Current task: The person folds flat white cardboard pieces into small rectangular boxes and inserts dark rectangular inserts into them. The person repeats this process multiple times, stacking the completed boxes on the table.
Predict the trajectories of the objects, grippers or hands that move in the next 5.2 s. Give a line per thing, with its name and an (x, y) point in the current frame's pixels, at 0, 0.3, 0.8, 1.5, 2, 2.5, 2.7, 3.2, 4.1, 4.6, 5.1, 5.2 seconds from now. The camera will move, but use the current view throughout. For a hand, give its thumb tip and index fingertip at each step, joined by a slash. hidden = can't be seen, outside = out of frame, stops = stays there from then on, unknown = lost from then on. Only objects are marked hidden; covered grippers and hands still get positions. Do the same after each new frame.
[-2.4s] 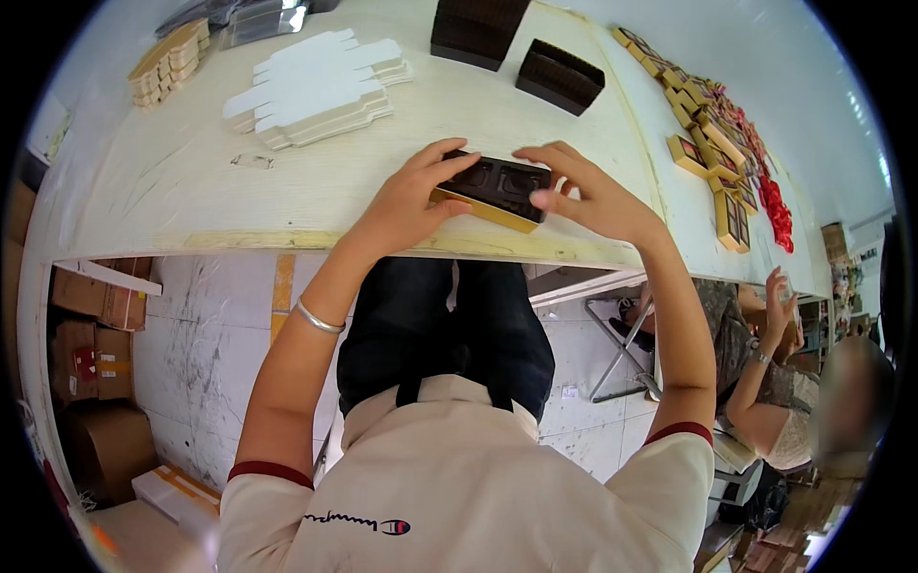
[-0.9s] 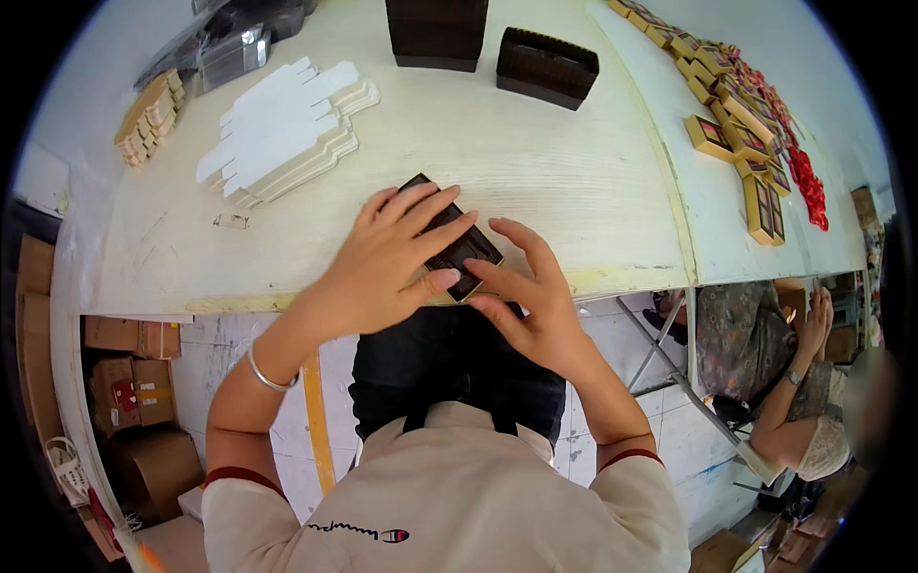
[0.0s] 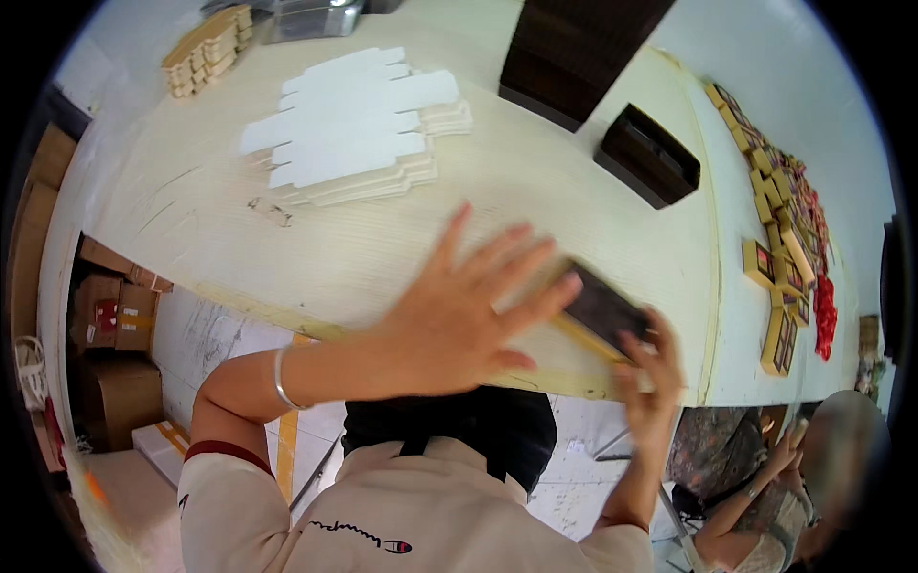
gold box with dark insert: (600, 311) (788, 264) (757, 302) stops
white and gold folding cardboard box: (349, 115) (352, 108) (375, 97) (511, 292) (512, 281) (514, 281) (532, 282) (478, 339) (496, 319) (496, 313) (512, 346) (516, 345)
left hand: (513, 342)/(551, 273) (329, 191)/(314, 153) (336, 186)/(341, 170) (514, 412)/(525, 391) (506, 386)/(515, 384) (513, 362)/(505, 357) (522, 363)/(514, 340) (491, 347)/(522, 314) (500, 418)/(501, 410) (496, 407)/(488, 400) (477, 383)/(517, 342) (479, 386)/(525, 371)
right hand: (619, 364)/(625, 334) (791, 308)/(802, 290) (677, 316)/(703, 282) (547, 416)/(555, 395) (537, 397)/(541, 387) (553, 382)/(563, 380) (564, 394)/(576, 397) (539, 459)/(544, 434) (516, 418)/(522, 404) (563, 408)/(571, 387) (513, 448)/(531, 422) (514, 446)/(532, 417)

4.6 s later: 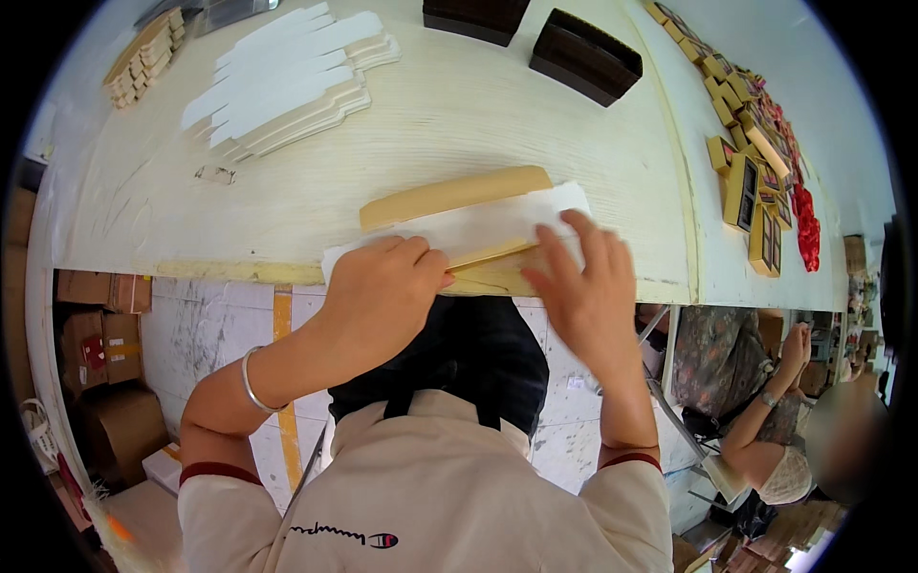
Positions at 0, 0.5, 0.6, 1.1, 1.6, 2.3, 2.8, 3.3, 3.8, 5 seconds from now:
white and gold folding cardboard box: (459, 229) (472, 263) (475, 256) (491, 245) (503, 233) (502, 212) (495, 209) (517, 198) (484, 218) (499, 198)
left hand: (447, 284)/(435, 274) (415, 251)/(451, 187) (419, 257)/(467, 222) (437, 293)/(449, 282) (481, 301)/(488, 286) (495, 288)/(493, 283) (490, 289)/(484, 279) (456, 256)/(482, 220) (441, 290)/(453, 254) (496, 256)/(495, 217)
right hand: (531, 277)/(533, 241) (480, 338)/(492, 296) (481, 336)/(493, 291) (500, 307)/(510, 296) (505, 308)/(520, 286) (517, 296)/(516, 270) (500, 290)/(502, 270) (545, 260)/(555, 253) (525, 291)/(510, 259) (503, 268)/(508, 241)

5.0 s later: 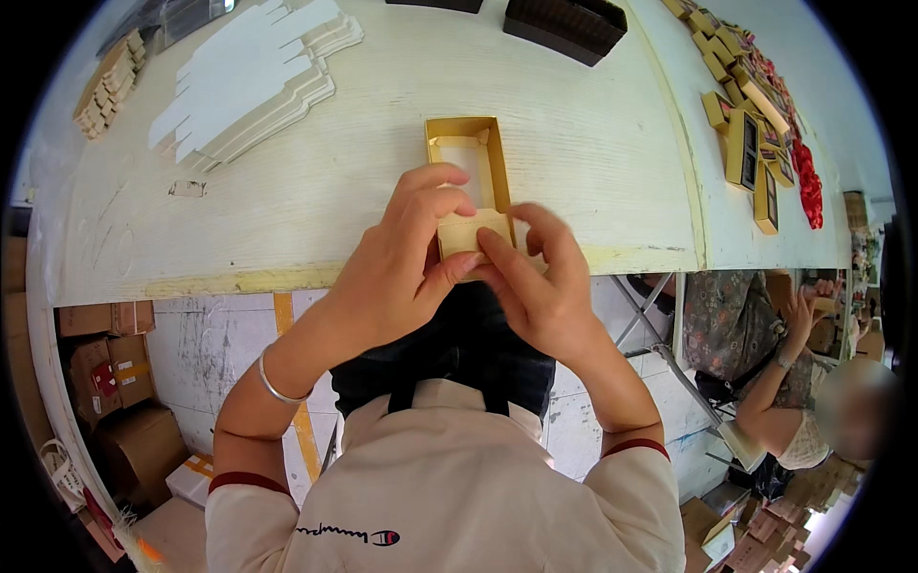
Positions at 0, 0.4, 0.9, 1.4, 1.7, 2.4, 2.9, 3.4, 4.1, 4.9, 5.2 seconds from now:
white and gold folding cardboard box: (470, 186) (482, 176) (475, 210) (494, 145) (511, 129) (498, 127) (455, 144) (505, 166) (490, 187) (492, 193) (714, 76)
dark brown plastic tray insert: hidden hidden outside outside outside outside (534, 120) (542, 136) (495, 142) (514, 160) (730, 65)
left hand: (473, 255)/(466, 211) (465, 270)/(455, 253) (441, 239)/(464, 167) (437, 125)/(456, 28) (481, 91)/(501, 9) (486, 83)/(503, 6) (447, 104)/(468, 20) (430, 116)/(457, 41) (423, 138)/(466, 48) (514, 98)/(516, 22) outside
right hand: (484, 266)/(486, 236) (490, 279)/(488, 261) (651, 31)/(648, 3) outside outside outside (559, 16)/(564, 52) (556, 136)/(525, 75) (529, 137)/(511, 100) (586, 167)/(585, 103) (776, 92)/(788, 62)

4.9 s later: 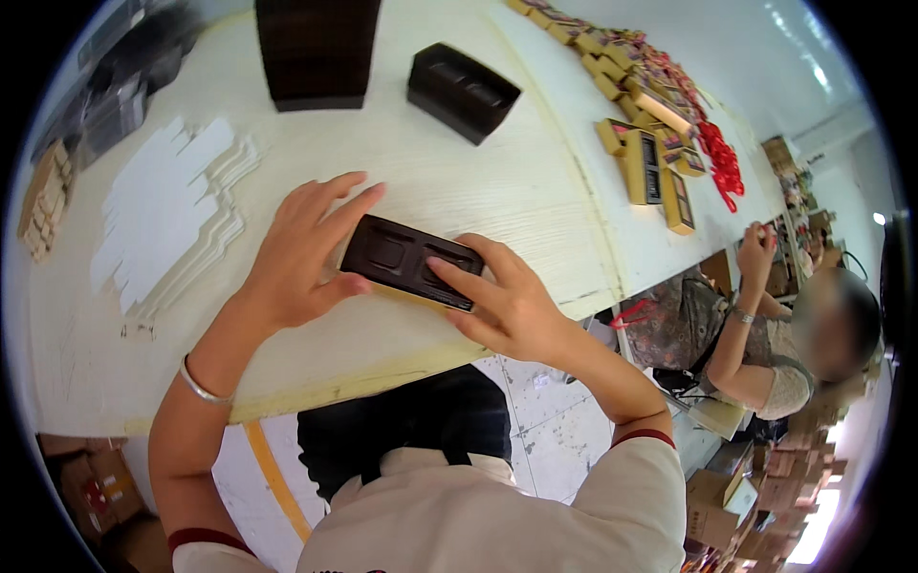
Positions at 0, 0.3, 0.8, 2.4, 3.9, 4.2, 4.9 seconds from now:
white and gold folding cardboard box: (402, 291) (599, 108) (566, 75) stops
dark brown plastic tray insert: (413, 261) (616, 94) (570, 69) stops
white and gold folding cardboard box: (161, 208) (161, 208) (144, 210) (341, 319) (377, 326) (371, 356) (378, 345)
left hand: (375, 287)/(367, 190) (298, 210)/(294, 130) (121, 348)/(101, 303) (344, 429)/(341, 421) (343, 412)/(300, 358) (307, 371)/(329, 334) (335, 395)/(332, 384)
right hand: (455, 312)/(442, 259) (656, 145)/(670, 104) (428, 273)/(427, 273) (440, 437)/(429, 445) (347, 464)/(346, 444) (433, 457)/(414, 430) (381, 434)/(370, 423)

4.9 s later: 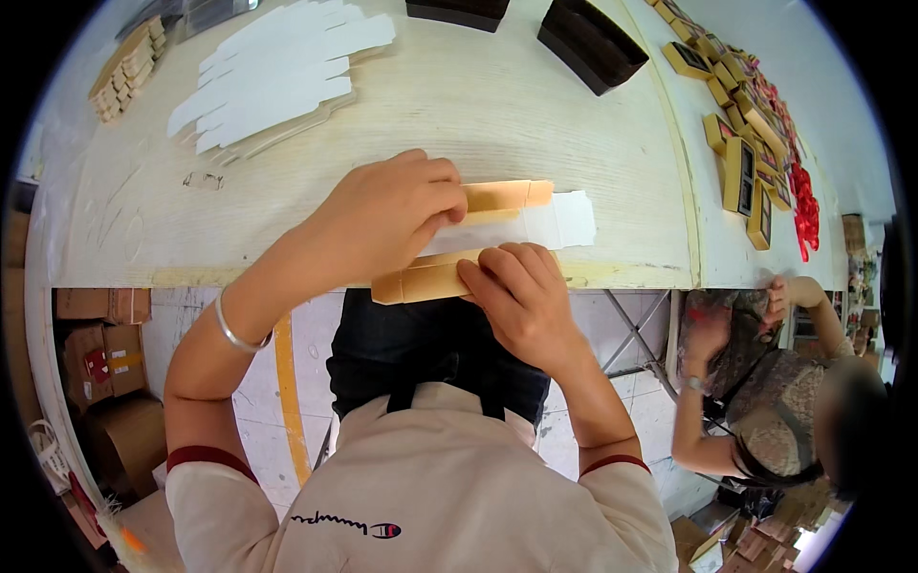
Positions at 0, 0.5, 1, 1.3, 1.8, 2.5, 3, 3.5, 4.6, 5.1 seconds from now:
white and gold folding cardboard box: (470, 236) (471, 227) (413, 293) (443, 296) (498, 232) (501, 232) (511, 213) (508, 235) (446, 214) (429, 202)
left hand: (445, 225)/(448, 211) (438, 264)/(423, 255) (304, 348)/(345, 321) (320, 391)/(405, 363) (468, 327)/(464, 292) (491, 316)/(484, 293) (494, 298)/(494, 274) (433, 309)/(439, 286) (430, 284)/(414, 273) (436, 269)/(431, 264)
right hand: (475, 294)/(472, 271) (513, 265)/(529, 254) (439, 387)/(446, 337) (445, 416)/(466, 354) (477, 308)/(496, 306) (501, 334)/(498, 308) (502, 299)/(508, 273) (556, 268)/(564, 245) (483, 280)/(491, 258) (490, 287)/(465, 259)

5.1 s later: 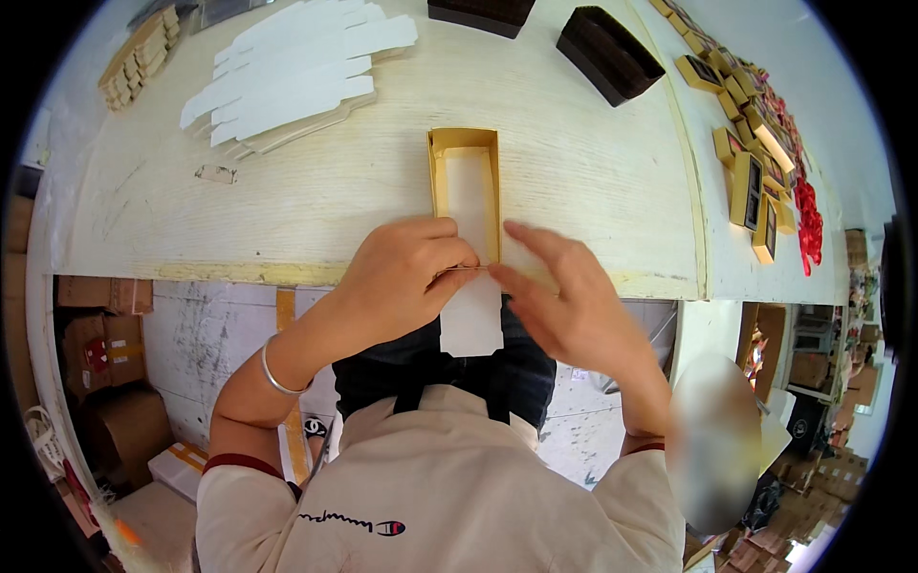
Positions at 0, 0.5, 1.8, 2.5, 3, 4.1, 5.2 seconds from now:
white and gold folding cardboard box: (468, 208) (474, 198) (569, 217) (593, 201) (529, 162) (704, 256) (698, 180)
dark brown plastic tray insert: (612, 47) (612, 47) (612, 47) (654, 19) (590, 220) (557, 205) (531, 147)
left hand: (471, 274)/(466, 269) (470, 257)/(467, 219) (516, 242)/(566, 161) (543, 256)/(572, 124) (523, 220)/(553, 88) (659, 263)/(698, 149) (688, 226)/(695, 155)
right hand: (522, 294)/(503, 265) (503, 259)/(517, 229) (696, 101)/(702, 74) (727, 36)/(728, 40) (681, 166)/(674, 211) (733, 257)/(733, 217) (696, 228)/(691, 222)

